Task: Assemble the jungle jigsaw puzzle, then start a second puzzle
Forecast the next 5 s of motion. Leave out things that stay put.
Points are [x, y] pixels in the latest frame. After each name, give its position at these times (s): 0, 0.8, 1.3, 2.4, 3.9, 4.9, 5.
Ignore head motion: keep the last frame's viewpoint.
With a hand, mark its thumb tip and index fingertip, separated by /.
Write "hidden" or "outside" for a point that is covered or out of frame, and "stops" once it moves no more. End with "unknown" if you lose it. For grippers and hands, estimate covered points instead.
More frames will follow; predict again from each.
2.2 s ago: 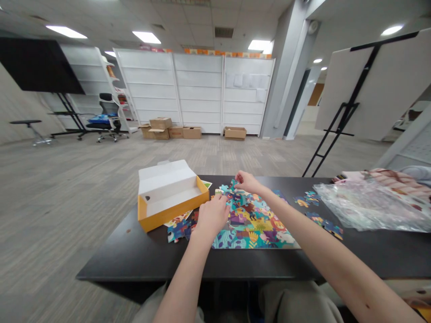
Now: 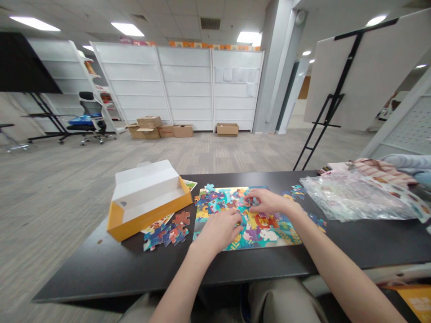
pink puzzle piece: hidden [242, 203] [243, 203] [242, 205] [243, 208] [267, 215] [267, 215]
magenta puzzle piece: hidden [264, 209] [264, 209] [263, 197] [243, 197] [269, 203] [268, 202]
left hand: [242, 227]/[240, 226] [240, 219]/[239, 197] [239, 216]/[242, 201] [240, 212]/[238, 202] [244, 204]/[238, 210] [255, 218]/[256, 216] [256, 219]/[257, 219]
right hand: [251, 209]/[247, 206] [247, 204]/[249, 202] [266, 216]/[261, 203] [261, 208]/[259, 200] [244, 201]/[243, 199] [271, 213]/[266, 203] [272, 213]/[266, 203]

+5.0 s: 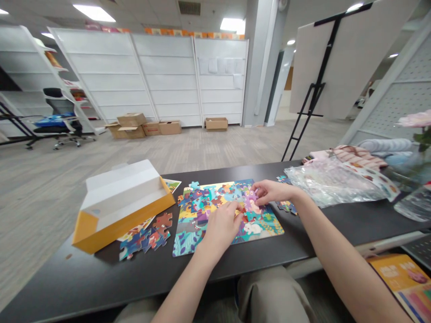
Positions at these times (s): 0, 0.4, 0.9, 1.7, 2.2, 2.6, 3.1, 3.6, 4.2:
magenta puzzle piece: [251, 196] [252, 197] [252, 197] [251, 198] [250, 197] [247, 195] [244, 196] [244, 197] [242, 199]
left hand: [240, 214]/[241, 213] [252, 226]/[253, 222] [253, 227]/[255, 224] [251, 226]/[253, 223] [251, 226]/[253, 222] [250, 225]/[246, 214] [251, 225]/[244, 209] [252, 225]/[247, 210] [251, 224]/[248, 209]
right hand: [255, 207]/[251, 197] [255, 207]/[251, 197] [254, 208]/[251, 198] [253, 208]/[253, 200] [253, 206]/[252, 200] [248, 202]/[252, 196] [245, 204]/[248, 197] [245, 200]/[245, 193] [246, 200]/[243, 198]

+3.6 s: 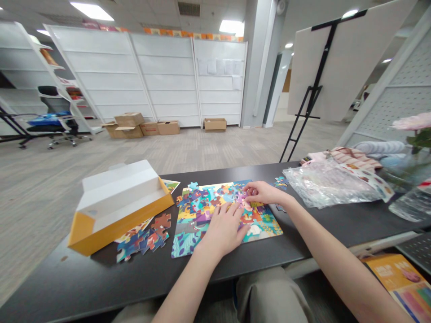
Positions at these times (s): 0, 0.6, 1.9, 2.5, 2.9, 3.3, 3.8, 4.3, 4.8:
left hand: [251, 225]/[246, 211] [250, 225]/[247, 210] [251, 223]/[248, 209] [250, 222]/[248, 209] [250, 223]/[247, 209] [250, 225]/[246, 209] [224, 210]/[223, 201] [167, 216]/[170, 214] [227, 225]/[227, 225]
right hand: [244, 200]/[244, 194] [245, 201]/[242, 198] [247, 204]/[248, 206] [243, 202]/[250, 206] [244, 203]/[251, 207] [245, 203]/[246, 203] [245, 196]/[248, 198] [272, 167]/[275, 174] [286, 179]/[287, 182]

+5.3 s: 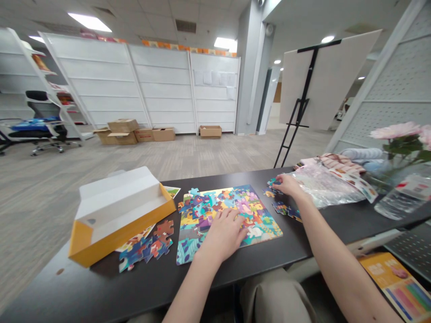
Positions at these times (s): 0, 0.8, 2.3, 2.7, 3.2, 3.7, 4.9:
orange and blue puzzle piece: hidden hidden [275, 188] [276, 187] [279, 184] [234, 185] [220, 183]
right hand: [272, 185]/[276, 181] [279, 208]/[279, 200] [276, 190]/[276, 186] [274, 190]/[276, 189] [277, 184]/[281, 185] [235, 187]/[233, 190] [222, 183]/[218, 180]

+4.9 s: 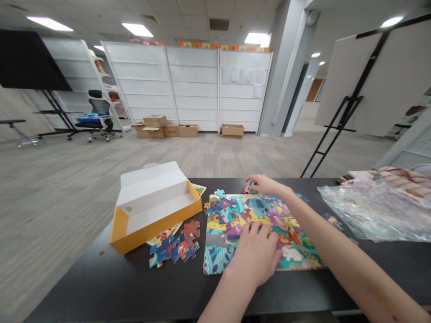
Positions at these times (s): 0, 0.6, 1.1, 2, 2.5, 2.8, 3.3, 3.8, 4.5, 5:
turquoise puzzle piece: hidden hidden hidden hidden hidden hidden [245, 203] [245, 203] [245, 202] [253, 210]
left hand: [284, 251]/[277, 240] [284, 250]/[277, 242] [284, 251]/[278, 241] [284, 251]/[278, 241] [284, 252]/[277, 242] [285, 251]/[278, 237] [222, 210]/[221, 203] [223, 208]/[223, 201] [233, 204]/[233, 199] [248, 216]/[251, 204]
right hand: [251, 187]/[245, 184] [252, 191]/[248, 191] [255, 194]/[254, 191] [262, 201]/[260, 196] [263, 203]/[259, 197] [258, 189]/[259, 188] [263, 197]/[264, 201] [255, 204]/[254, 206] [248, 200]/[250, 199] [258, 209]/[257, 206]

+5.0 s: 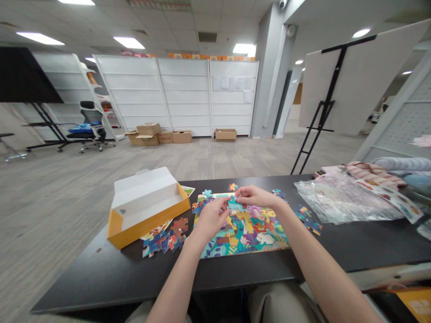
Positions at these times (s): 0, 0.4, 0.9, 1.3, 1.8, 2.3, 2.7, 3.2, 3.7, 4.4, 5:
turquoise puzzle piece: [234, 205] [268, 216] [267, 222] [267, 223] stops
joined purple puzzle pieces: [217, 225] [217, 225] [217, 225] [217, 225] [217, 225] [217, 225] [217, 225] [217, 225] [218, 223] [219, 221] [240, 212]
left hand: [229, 210]/[232, 200] [252, 223]/[258, 218] [252, 226]/[252, 216] [268, 243]/[268, 234] [236, 220]/[237, 218] [199, 209]/[202, 204] [212, 216]/[211, 209] [203, 213]/[206, 206] [213, 229]/[217, 220] [220, 225]/[220, 219] [238, 207]/[235, 207]
right hand: [236, 202]/[237, 201] [269, 212]/[273, 213] [269, 224]/[268, 219] [271, 224]/[270, 217] [263, 197]/[264, 198] [264, 192]/[264, 194] [261, 196]/[261, 197] [261, 196]/[261, 197] [262, 195]/[262, 196] [262, 194]/[263, 196] [252, 202]/[252, 207]

